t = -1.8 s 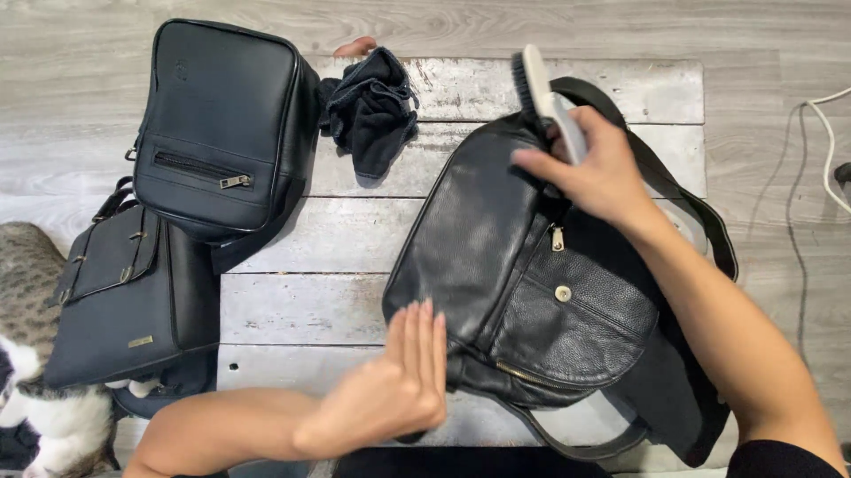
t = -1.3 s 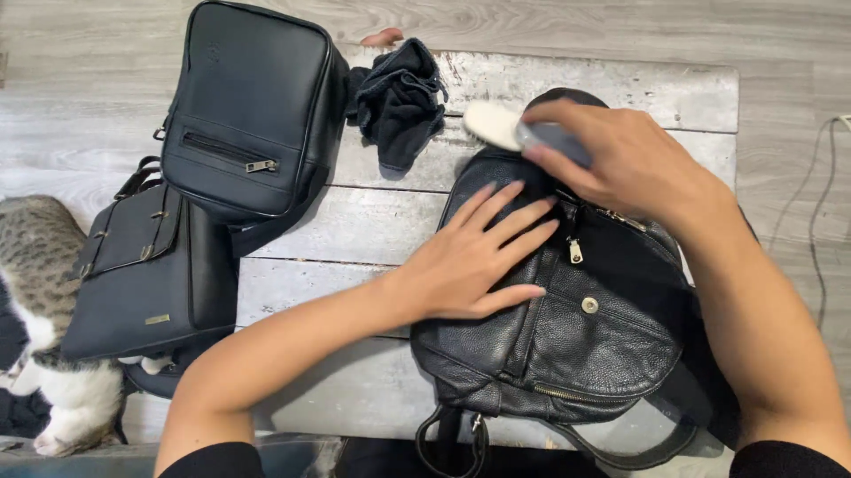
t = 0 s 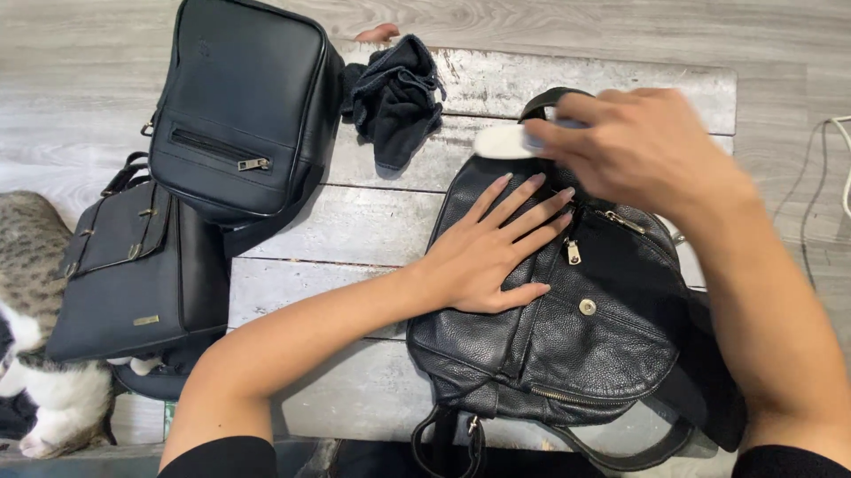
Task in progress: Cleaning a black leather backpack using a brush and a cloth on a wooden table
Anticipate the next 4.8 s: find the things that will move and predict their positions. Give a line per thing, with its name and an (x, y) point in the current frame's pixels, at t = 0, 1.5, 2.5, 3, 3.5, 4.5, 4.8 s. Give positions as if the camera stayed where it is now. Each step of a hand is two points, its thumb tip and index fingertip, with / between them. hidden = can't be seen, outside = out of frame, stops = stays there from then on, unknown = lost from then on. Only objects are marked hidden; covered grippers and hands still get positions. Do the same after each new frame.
black pebbled leather backpack: (548, 292) (546, 290) (548, 291) (551, 295) (554, 282) (511, 256) (511, 256)
white and grey brush: (525, 141) (526, 148) (527, 148) (508, 144) (647, 73) (652, 113) (659, 113)
dark cleaning cloth: (395, 100) (395, 100) (395, 100) (395, 100) (395, 100) (409, 79) (404, 69)
left hand: (549, 291)/(570, 218) (547, 291)/(565, 218) (550, 290)/(569, 220) (554, 292)/(571, 221) (551, 313)/(540, 298) (410, 133)/(426, 60) (406, 95)/(381, 52)
right hand: (546, 152)/(533, 128) (535, 168)/(533, 140) (547, 167)/(526, 143) (520, 160)/(511, 135) (649, 99)/(655, 66) (646, 137)/(656, 100) (641, 141)/(665, 80)

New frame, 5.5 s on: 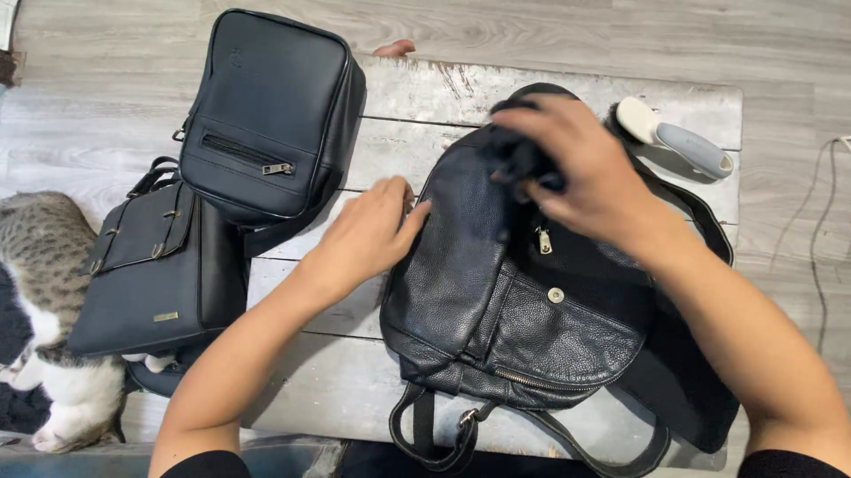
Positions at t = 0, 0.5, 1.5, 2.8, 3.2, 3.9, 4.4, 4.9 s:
black pebbled leather backpack: (519, 270) (514, 269) (514, 271) (515, 267) (517, 265) (520, 269) (520, 275) (478, 246)
dark cleaning cloth: (525, 149) (440, 207) (444, 198) (472, 231) (391, 360) (446, 364) (543, 187) (502, 217)
left hand: (427, 208)/(407, 206) (419, 243)/(404, 212) (396, 249)/(398, 221) (400, 248)/(398, 219) (400, 248)/(400, 221) (407, 260)/(402, 226) (474, 241)/(420, 234) (444, 197)/(413, 164)
right hand: (537, 186)/(503, 118) (451, 219)/(429, 186) (448, 201)/(438, 189) (477, 252)/(464, 242) (420, 370)/(393, 362) (467, 388)/(460, 385) (541, 198)/(550, 178) (514, 233)/(507, 206)

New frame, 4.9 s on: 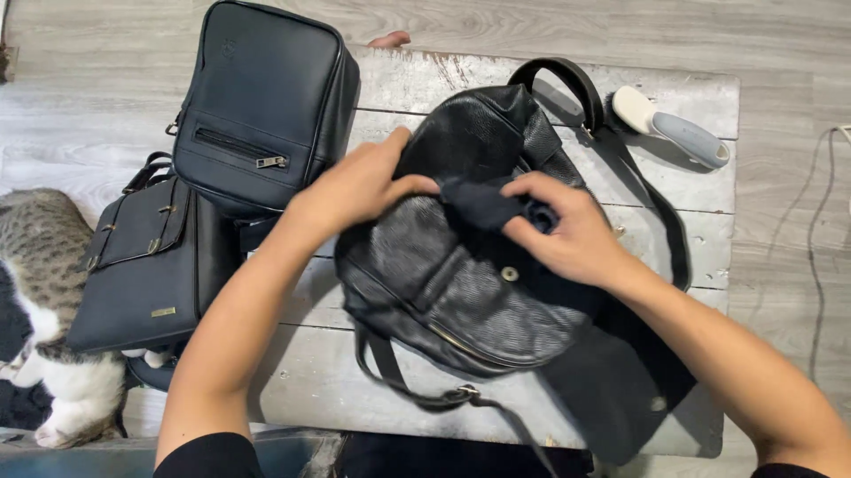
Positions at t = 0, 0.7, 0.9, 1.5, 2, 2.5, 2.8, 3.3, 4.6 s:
black pebbled leather backpack: (472, 236) (467, 232) (465, 232) (464, 235) (465, 237) (466, 231) (473, 231) (484, 223) (476, 227)
dark cleaning cloth: (495, 206) (490, 61) (459, 73) (456, 87) (445, 134) (514, 208) (538, 259) (497, 147) (360, 245)
left hand: (437, 187)/(405, 154) (489, 244)/(495, 170) (485, 234)/(493, 169) (483, 234)/(490, 171) (485, 237)/(491, 174) (406, 299)/(374, 203) (419, 269)/(380, 195) (414, 256)/(372, 181) (394, 278)/(301, 149)
right hand: (507, 222)/(499, 195) (509, 74)/(502, 45) (472, 74)/(466, 55) (483, 79)/(477, 61) (465, 138)/(456, 119) (518, 199)/(521, 194) (534, 246)/(535, 230) (494, 164)/(497, 128) (367, 259)/(348, 231)

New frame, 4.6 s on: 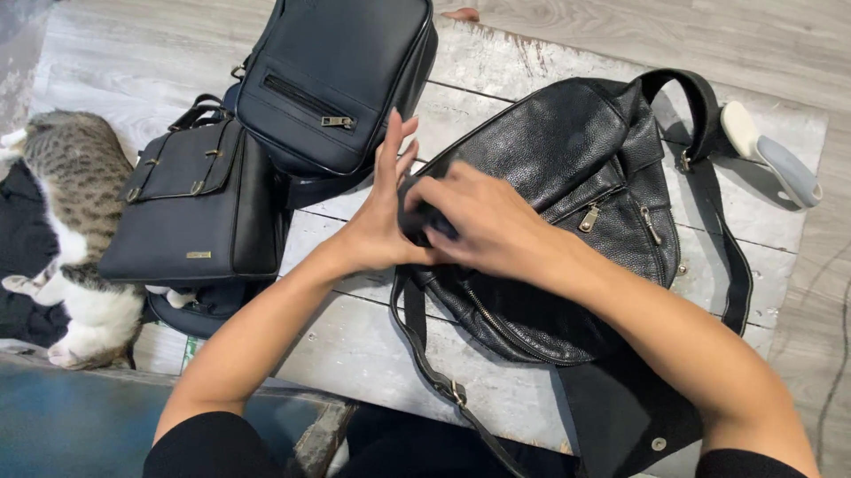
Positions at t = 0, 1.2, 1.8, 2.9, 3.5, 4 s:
black pebbled leather backpack: (543, 223) (551, 224) (553, 224) (568, 225) (561, 224) (561, 224)
white and grey brush: (769, 154) (769, 154) (769, 154) (769, 154) (769, 154) (822, 148)
dark cleaning cloth: (428, 222) (456, 210) (487, 196) (487, 215) (498, 67) (501, 84)
left hand: (455, 261)/(391, 113) (462, 268)/(413, 127) (463, 266)/(422, 131) (497, 301)/(484, 153) (469, 103)/(477, 60) (512, 109)/(493, 94)
right hand: (432, 237)/(419, 205) (459, 198)/(444, 184) (479, 193)/(473, 175) (483, 226)/(494, 200) (765, 154)/(823, 122) (812, 171)/(836, 152)

